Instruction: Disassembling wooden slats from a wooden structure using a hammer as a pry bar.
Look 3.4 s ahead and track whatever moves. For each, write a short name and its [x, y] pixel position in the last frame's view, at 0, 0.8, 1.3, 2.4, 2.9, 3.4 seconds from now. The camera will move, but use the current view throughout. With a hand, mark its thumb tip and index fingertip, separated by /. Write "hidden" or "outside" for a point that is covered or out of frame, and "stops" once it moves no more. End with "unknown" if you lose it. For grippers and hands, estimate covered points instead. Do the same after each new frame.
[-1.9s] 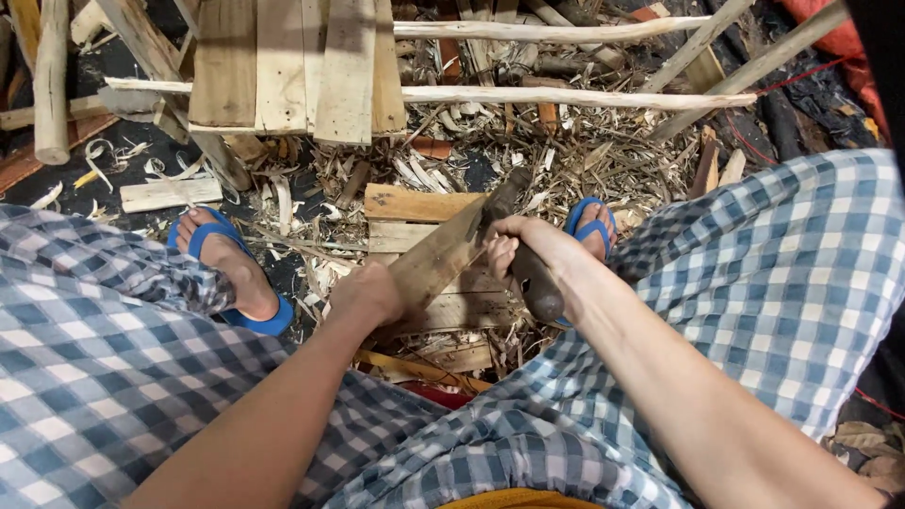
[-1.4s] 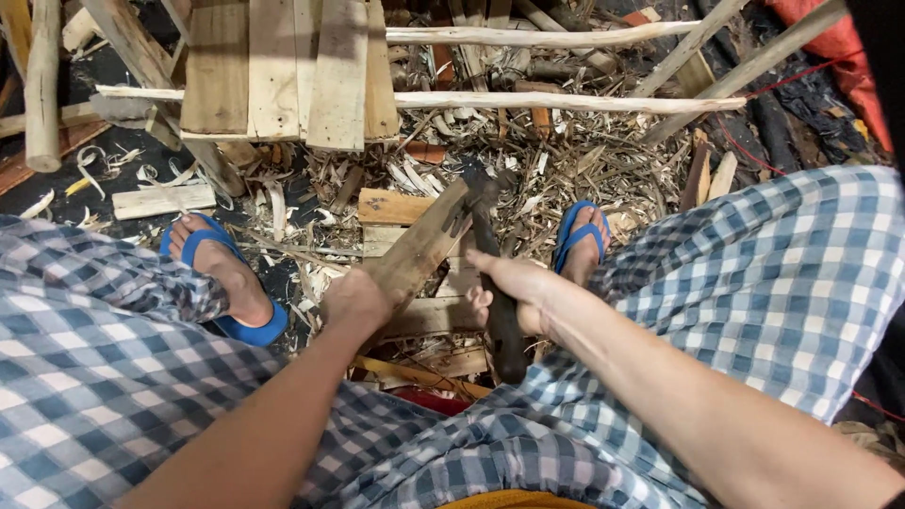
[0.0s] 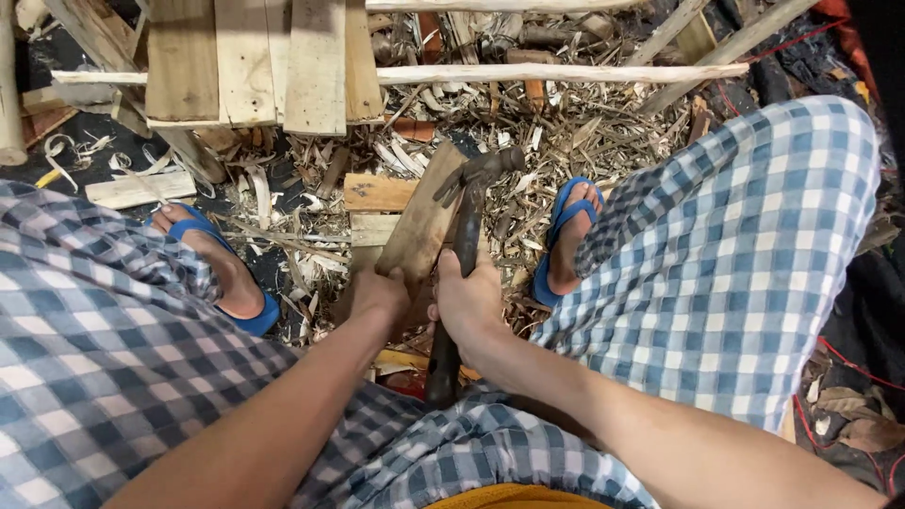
claw hammer with black handle: [458, 269] [517, 258] [495, 291] [523, 279] [515, 279] [511, 276]
left hand: [402, 277]/[386, 278] [413, 286]/[381, 275] [384, 187]/[382, 201] [385, 173]/[381, 158] [386, 176]/[384, 156] [384, 194]/[379, 166]
right hand: [450, 252]/[446, 266] [504, 229]/[488, 237] [497, 271]/[456, 268] [535, 259]/[497, 243] [535, 262]/[522, 253] [526, 260]/[500, 246]

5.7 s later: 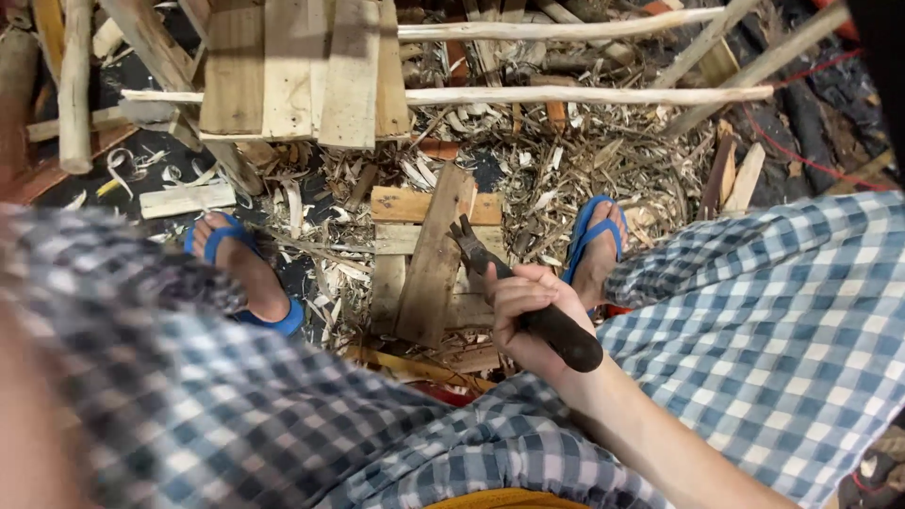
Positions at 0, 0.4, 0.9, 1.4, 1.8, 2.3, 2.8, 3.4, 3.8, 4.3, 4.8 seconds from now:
claw hammer with black handle: [512, 290] [543, 283] [544, 302] [464, 303] stops
split brown wooden slat: [436, 256] [430, 241] [451, 181] [538, 131] [535, 134] [524, 161] [526, 168] [529, 150] [442, 178] [415, 173] [412, 185]
left hand: [114, 111]/[120, 105] [438, 292]/[395, 271] [404, 226]/[409, 216] [448, 215]/[454, 196] [447, 218]/[453, 198] [445, 229]/[451, 198] [479, 218]/[451, 197] [478, 219]/[466, 231] [494, 65]/[503, 15] [416, 117]/[433, 87] [414, 134]/[433, 96]
right hand: [519, 266]/[513, 266] [540, 261]/[544, 261] [517, 301]/[537, 311] [437, 305]/[457, 327] [441, 310]/[470, 324] [603, 112]/[575, 120] [584, 110]/[561, 121] [583, 88]/[549, 126] [439, 139]/[481, 109] [392, 181]/[456, 107] [406, 165]/[447, 91]

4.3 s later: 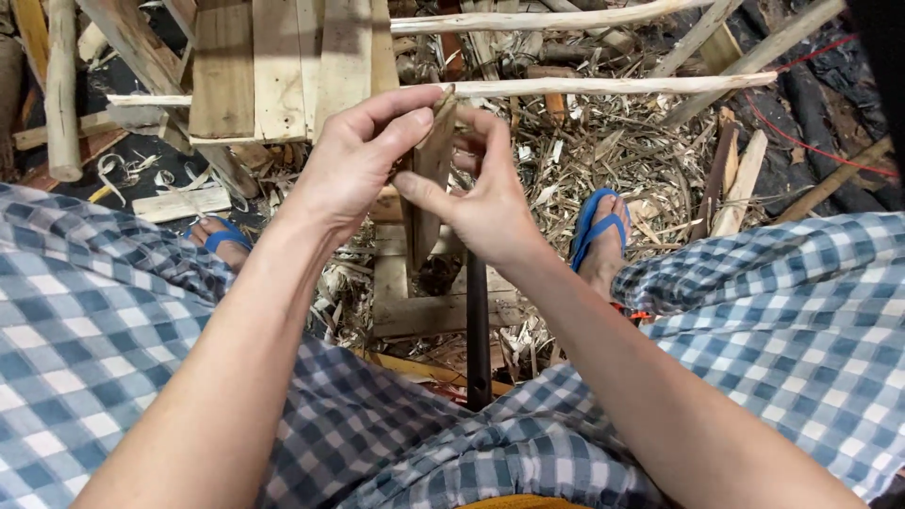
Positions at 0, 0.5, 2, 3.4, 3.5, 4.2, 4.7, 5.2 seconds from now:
split brown wooden slat: [428, 177] [425, 189] [490, 168] [502, 192] [500, 197] [479, 208] [470, 198] [394, 146]
left hand: [423, 122]/[438, 92] [422, 139]/[437, 101] [375, 119]/[374, 107] [380, 180]/[393, 150] [382, 177]/[399, 153] [390, 168]/[401, 134] [402, 160]/[368, 88] [492, 191]/[401, 162]
right hand: [402, 186]/[460, 111] [415, 170]/[452, 95] [581, 72]/[599, 113] [626, 221]/[619, 205] [621, 228]/[608, 218] [568, 268]/[554, 269] [566, 262]/[552, 262] [496, 246]/[484, 243]

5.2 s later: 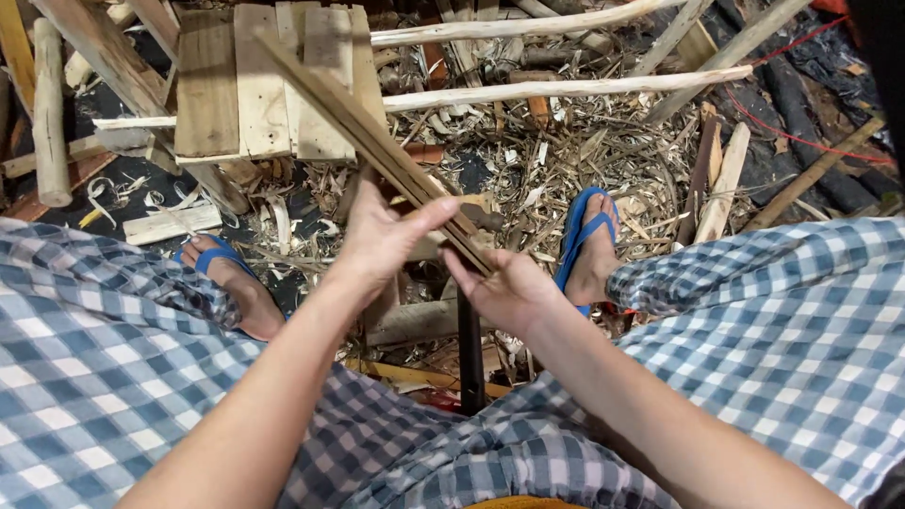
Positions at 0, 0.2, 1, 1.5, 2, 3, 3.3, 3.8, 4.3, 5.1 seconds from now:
claw hammer with black handle: [470, 311] [470, 311] [530, 200] [487, 238] [505, 239] [536, 222] [549, 236] [565, 235] [616, 231] [524, 271]
split brown wooden slat: [379, 156] [311, 112] [363, 170] [370, 170] [374, 174] [363, 176] [351, 162] [387, 175] [399, 179] [373, 235]
left hand: [476, 198]/[387, 171] [419, 194]/[335, 142] [415, 234]/[352, 174] [415, 245]/[338, 171] [415, 242]/[364, 174] [402, 249]/[365, 180] [410, 239]/[378, 188] [428, 261]/[372, 184] [396, 255]/[370, 182] [388, 272]/[368, 207]
right hand: [487, 250]/[475, 248] [481, 247]/[503, 250] [512, 170]/[507, 189] [463, 217]/[450, 246] [477, 226]/[497, 276] [498, 146]/[451, 179] [501, 147]/[461, 187] [520, 131]/[479, 170] [594, 167]/[560, 195] [507, 237]/[502, 256]

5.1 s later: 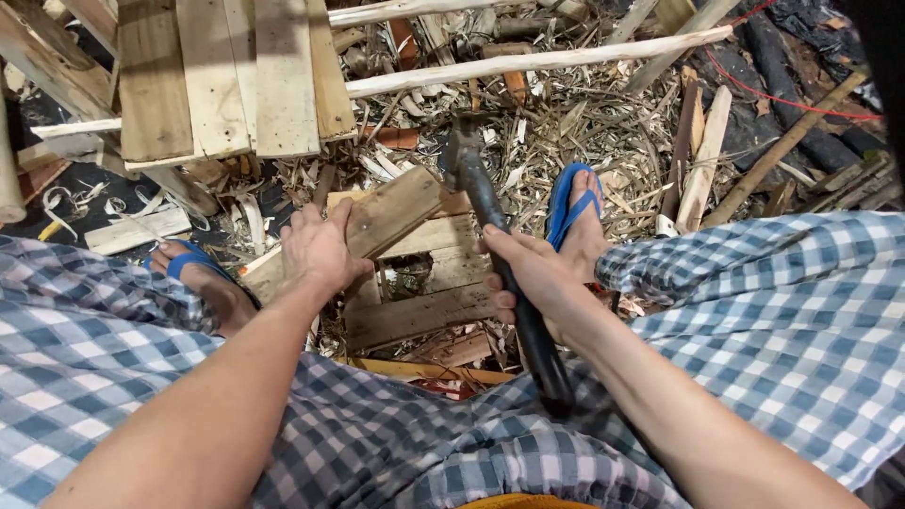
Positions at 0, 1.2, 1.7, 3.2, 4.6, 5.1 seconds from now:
claw hammer with black handle: [505, 262] [482, 259] [483, 258] [495, 244] [494, 270] [494, 272]
split brown wooden slat: [353, 232] [363, 237] [367, 244] [374, 256] [362, 239] [356, 238]
left hand: [371, 269]/[346, 204] [369, 277]/[337, 232] [384, 287]/[334, 233] [398, 292]/[345, 253] [367, 233]/[390, 257] [365, 245]/[373, 263]
right hand: [486, 227]/[483, 248] [470, 250]/[472, 264] [471, 248]/[477, 261] [472, 250]/[485, 259] [478, 260]/[481, 277] [477, 261]/[477, 278]

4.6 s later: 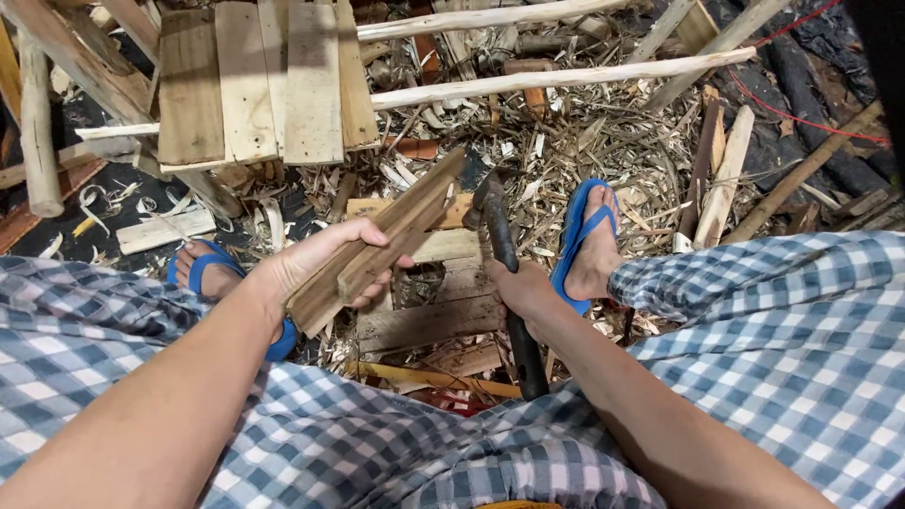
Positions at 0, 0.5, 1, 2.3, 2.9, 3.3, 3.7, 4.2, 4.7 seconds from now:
claw hammer with black handle: [508, 276] [508, 278] [508, 279] [530, 212] [508, 195] [517, 194] [525, 249] [520, 259] [507, 271]
split brown wooden slat: [379, 243] [373, 242] [376, 238] [398, 250] [399, 246] [400, 252] [401, 258] [405, 264] [400, 266]
left hand: [385, 237]/[406, 261] [382, 249]/[388, 266] [401, 250]/[384, 248] [431, 283]/[371, 238] [427, 282]/[374, 235] [425, 292]/[380, 253] [423, 292]/[372, 232] [428, 294]/[380, 249] [421, 297]/[376, 253]
right hand: [491, 265]/[494, 282] [491, 267]/[490, 283] [489, 264]/[490, 282] [509, 213]/[514, 243] [487, 204]/[501, 217] [499, 202]/[506, 223] [507, 255]/[525, 268] [496, 262]/[512, 277] [500, 274]/[506, 287]

